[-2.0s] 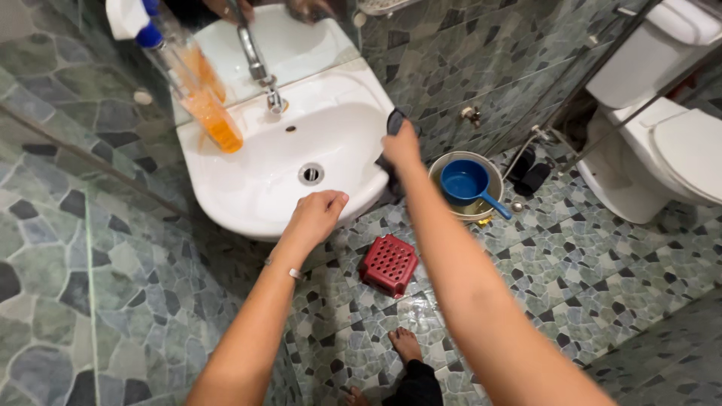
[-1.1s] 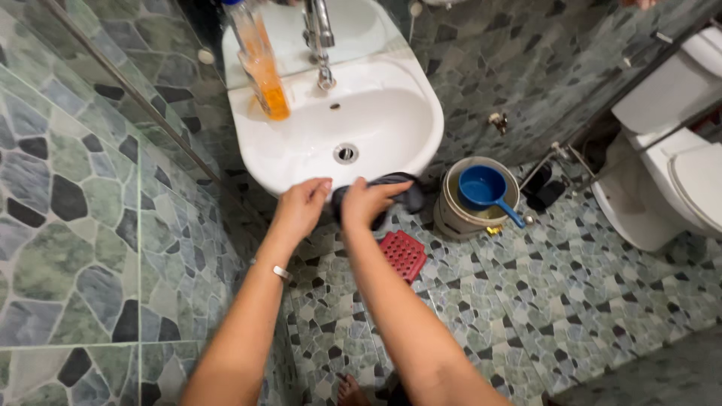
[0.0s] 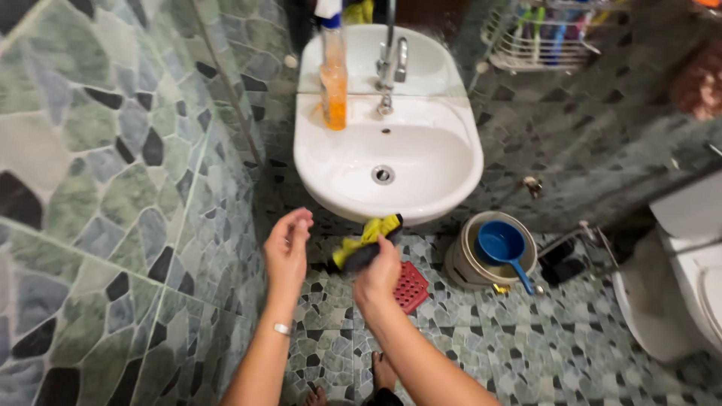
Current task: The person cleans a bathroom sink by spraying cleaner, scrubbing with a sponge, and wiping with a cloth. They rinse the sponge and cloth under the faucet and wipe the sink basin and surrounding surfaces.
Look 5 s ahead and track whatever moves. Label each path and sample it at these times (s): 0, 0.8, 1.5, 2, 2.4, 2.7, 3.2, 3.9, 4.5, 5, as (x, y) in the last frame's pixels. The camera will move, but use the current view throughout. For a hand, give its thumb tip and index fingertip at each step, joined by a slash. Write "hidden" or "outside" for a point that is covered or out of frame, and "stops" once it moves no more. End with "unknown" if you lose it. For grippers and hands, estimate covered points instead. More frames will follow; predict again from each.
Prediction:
gray and yellow cloth: (364, 245) (356, 220) (307, 175) (319, 130) (316, 136) (315, 133) (311, 125) (302, 178) (302, 131) (339, 116)
spray bottle of orange cleaner: (333, 73) (333, 73) (333, 73) (333, 73) (333, 73) (333, 73) (333, 73) (341, 78) (402, 148) (480, 199)
left hand: (305, 221)/(308, 212) (388, 199)/(390, 203) (323, 166)/(318, 164) (327, 117)/(326, 121) (324, 128)/(321, 133) (323, 119)/(318, 127) (318, 117)/(318, 127) (300, 170)/(300, 165) (321, 147)/(320, 140) (380, 127)/(374, 132)
right hand: (381, 233)/(380, 228) (398, 189)/(393, 184) (352, 180)/(346, 170) (335, 179)/(328, 171) (336, 174)/(330, 165) (336, 178)/(330, 169) (340, 178)/(334, 169) (332, 32)/(341, 8) (356, 102)/(355, 97) (471, 159)/(460, 141)

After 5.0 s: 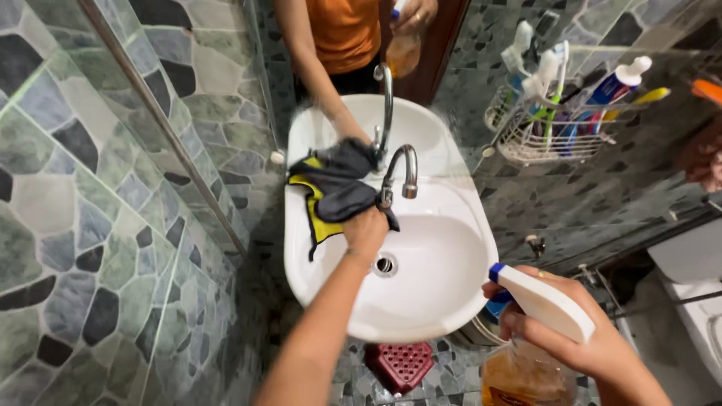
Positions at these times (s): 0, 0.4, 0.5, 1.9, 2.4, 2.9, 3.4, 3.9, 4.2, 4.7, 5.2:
gray and yellow cloth: (336, 203) (324, 214) (351, 210) (299, 151) (371, 158) (330, 123) (306, 165) (327, 183) (435, 228) (383, 109) (437, 138)
spray bottle of orange cleaner: (530, 355) (543, 373) (574, 388) (586, 386) (549, 391) (555, 398) outside (576, 405) outside (617, 396) (620, 378)
left hand: (383, 214)/(376, 218) (354, 226)/(350, 220) (367, 224)/(364, 217) (312, 153)/(305, 141) (364, 166)/(373, 152) (349, 142)/(349, 126) (314, 171)/(311, 155) (369, 185)/(362, 170) (458, 207)/(450, 195) (440, 124)/(433, 108) (457, 158)/(457, 143)
right hand: (520, 317)/(498, 280) (539, 352)/(524, 315) (557, 372)/(541, 336) (563, 347)/(551, 354) (527, 375)/(527, 344) (533, 383)/(528, 345) (554, 400)/(553, 373) (555, 392)/(542, 357) (590, 403)/(579, 374) (614, 386)/(591, 375) (606, 366)/(587, 333)

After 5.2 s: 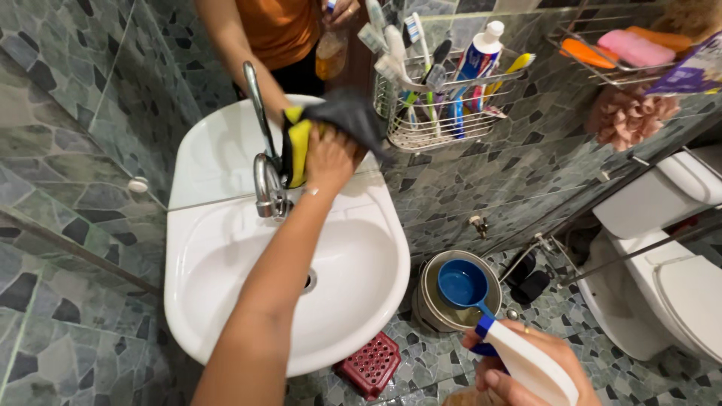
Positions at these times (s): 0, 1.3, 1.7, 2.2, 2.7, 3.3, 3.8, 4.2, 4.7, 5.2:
gray and yellow cloth: (333, 133) (339, 204) (303, 225) (243, 247) (204, 257) (269, 338) (205, 276) (216, 238) (211, 246) (205, 256)
spray bottle of orange cleaner: (513, 374) (550, 404) outside outside outside outside outside outside outside outside
left hand: (358, 152)/(356, 136) (372, 204)/(356, 191) (319, 230)/(313, 208) (273, 235)/(259, 220) (216, 257)/(197, 238) (259, 333)/(221, 338) (218, 266)/(177, 255) (225, 213)/(191, 221) (217, 217)/(199, 231) (246, 247)/(223, 221)
right hand: (493, 368)/(479, 331) (519, 402)/(514, 371) outside/(517, 385) outside/(491, 383) outside/(453, 378) outside/(455, 375) (454, 396)/(438, 354) outside/(415, 360) outside/(403, 362) outside/(423, 385)

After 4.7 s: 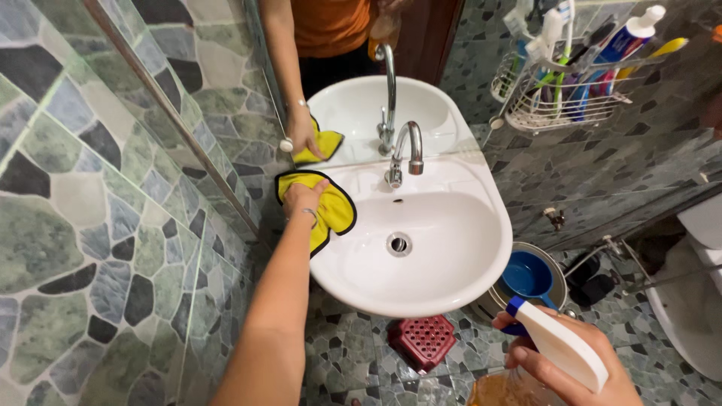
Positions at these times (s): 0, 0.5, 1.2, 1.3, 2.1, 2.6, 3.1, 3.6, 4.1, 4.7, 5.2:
gray and yellow cloth: (317, 206) (321, 212) (352, 202) (352, 202) (415, 207) (407, 201) (440, 194) (463, 198) (466, 239) (331, 247) (325, 135)
spray bottle of orange cleaner: (534, 364) (562, 373) (582, 361) (580, 359) (620, 370) (658, 376) (664, 375) (678, 372) (679, 391) (586, 393) (533, 338)
left hand: (326, 181)/(306, 193) (356, 208)/(338, 183) (377, 198)/(377, 171) (380, 201)/(377, 171) (447, 202)/(437, 182) (427, 196)/(425, 170) (469, 192)/(466, 170) (496, 199)/(485, 172) (497, 248)/(485, 225) (337, 264)/(329, 265) (328, 138)/(334, 126)
right hand: (530, 344)/(519, 312) (541, 363)/(534, 335) (550, 355)/(550, 333) (552, 355)/(550, 333) (593, 367)/(587, 349) (618, 378)/(621, 353) (626, 378)/(621, 351) (643, 371)/(630, 346) (663, 379)/(644, 349) (578, 365)/(556, 321) (481, 259)/(474, 253)

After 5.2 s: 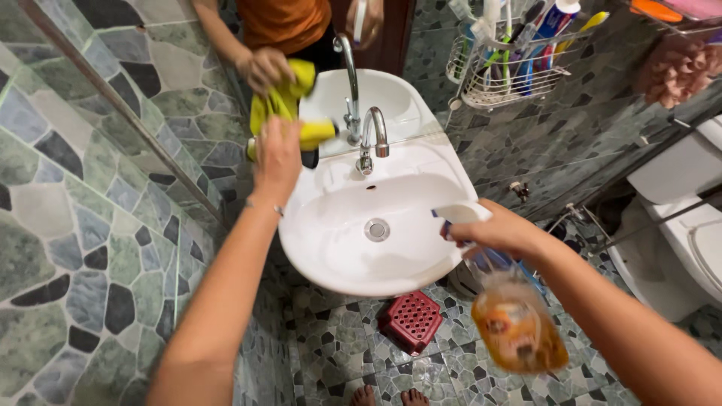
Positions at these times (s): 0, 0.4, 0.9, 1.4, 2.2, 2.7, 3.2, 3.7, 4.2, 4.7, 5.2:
gray and yellow cloth: (289, 133) (291, 174) (291, 179) stops
spray bottle of orange cleaner: (502, 299) (485, 261) (494, 276) (507, 275) (518, 283) (531, 270) (497, 166) (428, 118) (418, 118) stops
left hand: (293, 136)/(297, 123) (297, 191)/(289, 166) (296, 189)/(292, 170) (353, 225)/(353, 212) (360, 250)/(358, 239) (357, 245)/(356, 235) (355, 242)/(352, 233) (366, 244)/(364, 234) (394, 225)/(392, 213) outside outside
right hand: (449, 234)/(442, 230) (421, 217)/(418, 211) (418, 240)/(424, 225) (442, 230)/(423, 214) (451, 238)/(444, 230) (462, 224)/(452, 218) (492, 124)/(478, 98) (422, 87)/(427, 67) (463, 155)/(472, 133) outside outside

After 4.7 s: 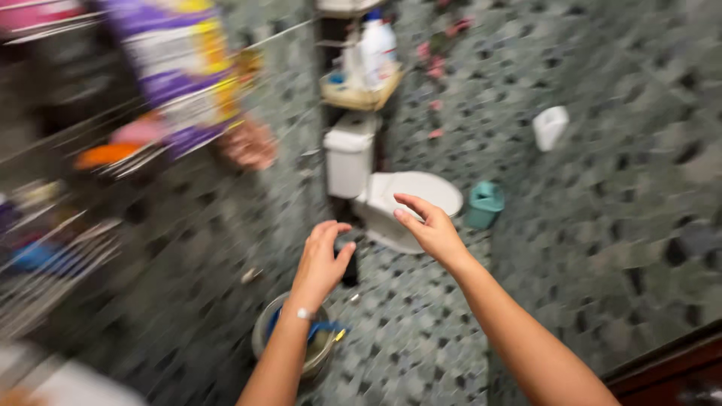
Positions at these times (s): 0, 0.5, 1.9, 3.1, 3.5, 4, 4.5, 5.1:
amber scrub brush with gray bristles: hidden outside outside outside outside outside (365, 165) (84, 368)
left hand: (352, 243)/(345, 225) (447, 128)/(444, 116) outside outside outside outside (343, 182)/(348, 169) outside
right hand: (397, 211)/(394, 195) (477, 110)/(472, 104) outside outside outside (403, 20)/outside (392, 145)/(381, 127) (142, 349)/(14, 362)

